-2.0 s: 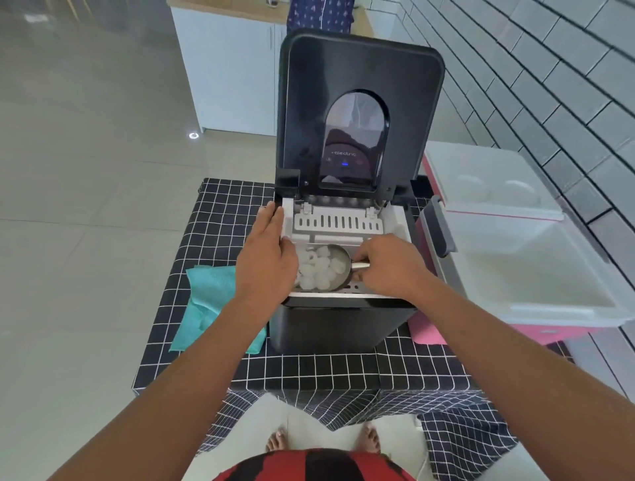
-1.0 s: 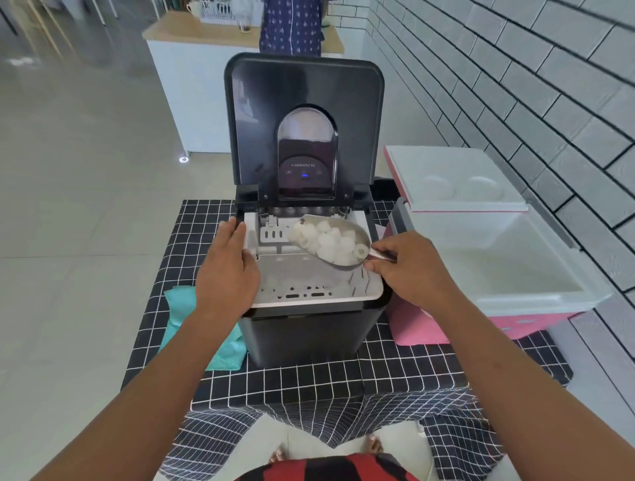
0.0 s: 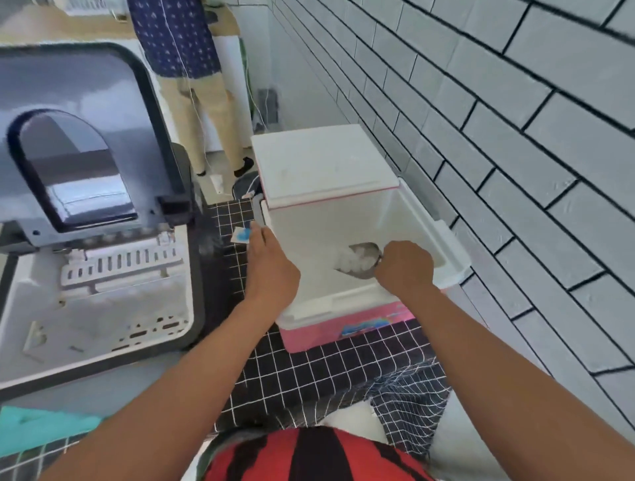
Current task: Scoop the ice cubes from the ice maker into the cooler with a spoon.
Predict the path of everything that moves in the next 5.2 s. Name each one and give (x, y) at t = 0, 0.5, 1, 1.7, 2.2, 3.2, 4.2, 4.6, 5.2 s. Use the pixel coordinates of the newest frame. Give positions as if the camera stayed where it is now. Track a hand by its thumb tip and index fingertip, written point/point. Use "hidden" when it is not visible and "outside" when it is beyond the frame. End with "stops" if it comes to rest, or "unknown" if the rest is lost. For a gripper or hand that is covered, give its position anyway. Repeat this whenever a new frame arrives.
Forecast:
metal ice scoop: (361, 260) (351, 251) (271, 188) (170, 266) (89, 329) (125, 337) (114, 331) (105, 329) (104, 302)
scoopful of ice cubes: hidden hidden hidden hidden hidden (91, 352) (94, 332) (84, 335) (79, 308)
left hand: (279, 261)/(258, 225) (280, 259)/(266, 227) (197, 220)/(170, 185) (26, 298)/(3, 258) (24, 297)/outside (23, 295)/outside (26, 296)/(2, 255) (24, 296)/(5, 257) (9, 293)/(5, 258)
right hand: (382, 266)/(386, 268) (378, 264)/(381, 270) (307, 204)/(327, 211) (137, 274)/(119, 288) (129, 291)/(109, 296) (143, 333)/(162, 324) (152, 322)/(151, 322) (157, 320)/(146, 324) (141, 306)/(143, 302)

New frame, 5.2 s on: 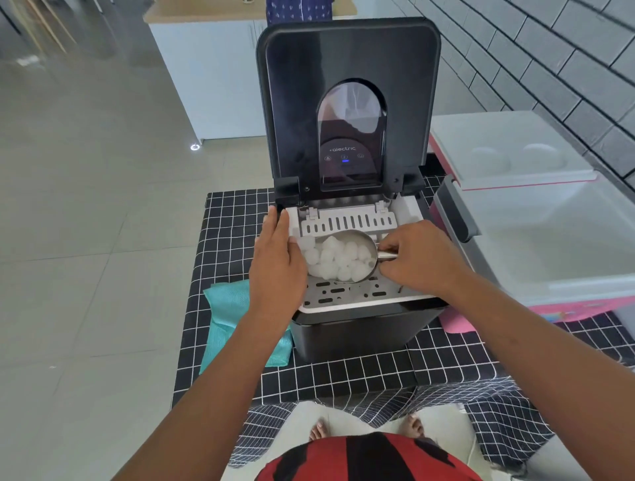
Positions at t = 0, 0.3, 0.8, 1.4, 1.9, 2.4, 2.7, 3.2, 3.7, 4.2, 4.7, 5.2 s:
metal ice scoop: (348, 256) (346, 249) (346, 232) (365, 224) (511, 216) (570, 247) (562, 245) (557, 230) (462, 198) (388, 254) (367, 262) (348, 268)
scoopful of ice cubes: (336, 258) (335, 251) (334, 235) (351, 226) (505, 213) (568, 243) hidden hidden hidden hidden hidden hidden
left hand: (290, 236)/(282, 207) (289, 237)/(282, 207) (285, 238)/(283, 208) (286, 239)/(283, 211) (428, 219)/(422, 194) (492, 241)/(472, 208) (489, 240)/(470, 211) (502, 234)/(486, 212) (333, 230)/(323, 208) (296, 242)/(283, 207) stops
right hand: (386, 264)/(382, 261) (384, 257)/(377, 256) (385, 242)/(381, 237) (399, 237)/(395, 229) (548, 236)/(564, 233) (606, 261)/(611, 268) (593, 258)/(599, 263) (593, 247)/(610, 259) (516, 213)/(509, 214) (411, 224)/(410, 243) (382, 232)/(386, 245) (375, 252)/(376, 251)

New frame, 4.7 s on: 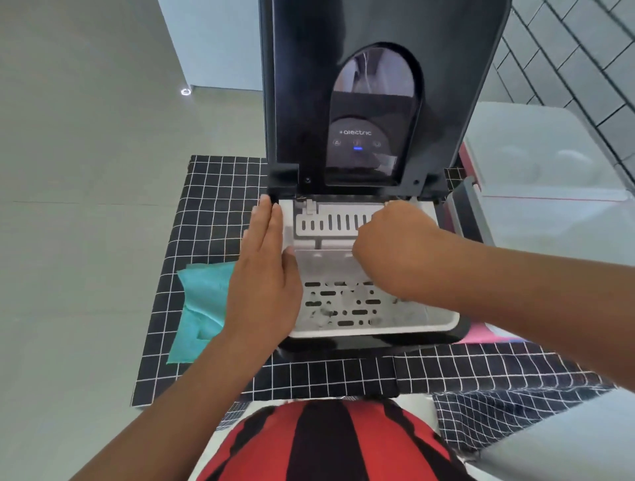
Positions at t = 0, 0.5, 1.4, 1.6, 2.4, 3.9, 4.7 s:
metal ice scoop: (371, 283) (347, 286) (369, 293) (358, 299) (339, 292) (337, 296) (331, 286)
scoopful of ice cubes: hidden hidden hidden hidden hidden (311, 301) (320, 291)
right hand: (391, 247)/(395, 264) (380, 270)/(383, 272) (400, 277)/(397, 271) (388, 289)/(391, 289) (364, 280)/(381, 291) (378, 295)/(377, 297) (383, 297)/(370, 291)

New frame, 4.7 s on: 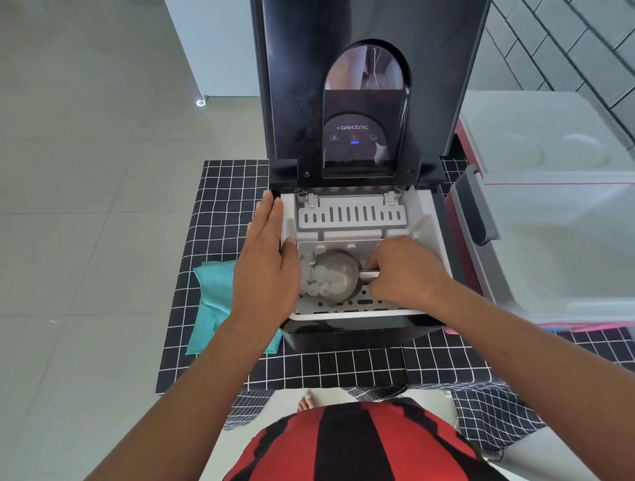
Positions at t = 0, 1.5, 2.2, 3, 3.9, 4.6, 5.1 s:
metal ice scoop: (334, 276) (356, 247) (568, 241) (614, 262) (480, 211) (400, 253) (351, 278)
scoopful of ice cubes: (323, 281) (343, 249) (553, 243) hidden hidden hidden hidden
left hand: (287, 236)/(277, 193) (269, 238)/(276, 204) (487, 212)/(487, 187) (505, 237)/(490, 208) (333, 220)/(325, 194) (289, 234)/(273, 188) (289, 236)/(272, 189)
right hand: (384, 284)/(372, 280) (412, 268)/(392, 251) (629, 282)/(621, 261) outside (525, 225)/(526, 236) (390, 239)/(389, 254) (353, 250)/(359, 248)

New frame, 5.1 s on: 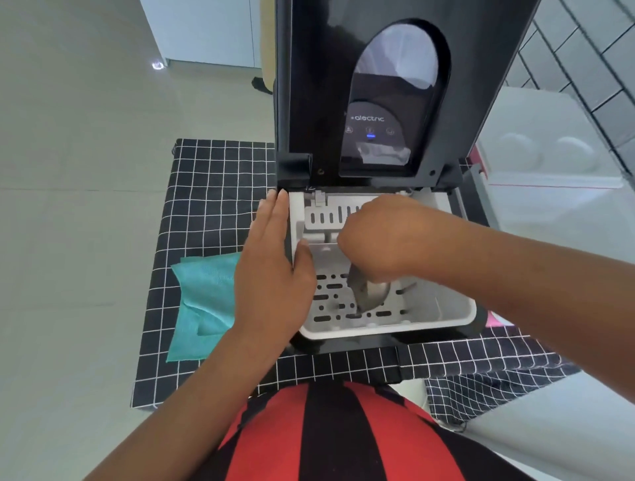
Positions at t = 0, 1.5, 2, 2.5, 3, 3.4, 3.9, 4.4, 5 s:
metal ice scoop: (368, 290) (346, 296) (362, 300) (401, 288) (392, 285) (382, 282) (362, 283) (355, 301) (343, 294)
right hand: (369, 257)/(379, 258) (369, 286)/(400, 298) (388, 292)/(419, 301) (419, 280)/(442, 285) (419, 277)/(440, 287) (402, 279)/(430, 289) (386, 289)/(409, 293) (379, 300)/(408, 312) (368, 296)/(384, 304)

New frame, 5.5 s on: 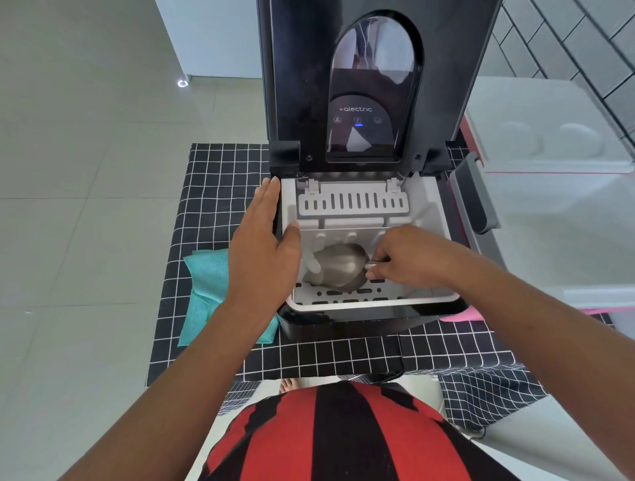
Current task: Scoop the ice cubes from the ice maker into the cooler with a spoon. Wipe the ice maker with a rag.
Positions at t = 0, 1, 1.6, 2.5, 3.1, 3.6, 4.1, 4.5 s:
metal ice scoop: (339, 266) (348, 254) (379, 238) (628, 246) (543, 265) (523, 276) stops
scoopful of ice cubes: (314, 266) (333, 257) (363, 244) (592, 246) hidden hidden hidden hidden
left hand: (291, 222)/(271, 176) (277, 218)/(285, 177) (270, 223)/(275, 183) (508, 231)/(487, 191) (499, 233)/(486, 190) (500, 233)/(487, 190) (506, 232)/(490, 188) (523, 202)/(528, 169)
right hand: (364, 271)/(383, 277) (391, 256)/(384, 253) (422, 248)/(413, 248) (633, 252)/outside (558, 266)/(544, 258) (538, 277)/(553, 277) (540, 269)/(537, 254) (574, 239)/(559, 219)

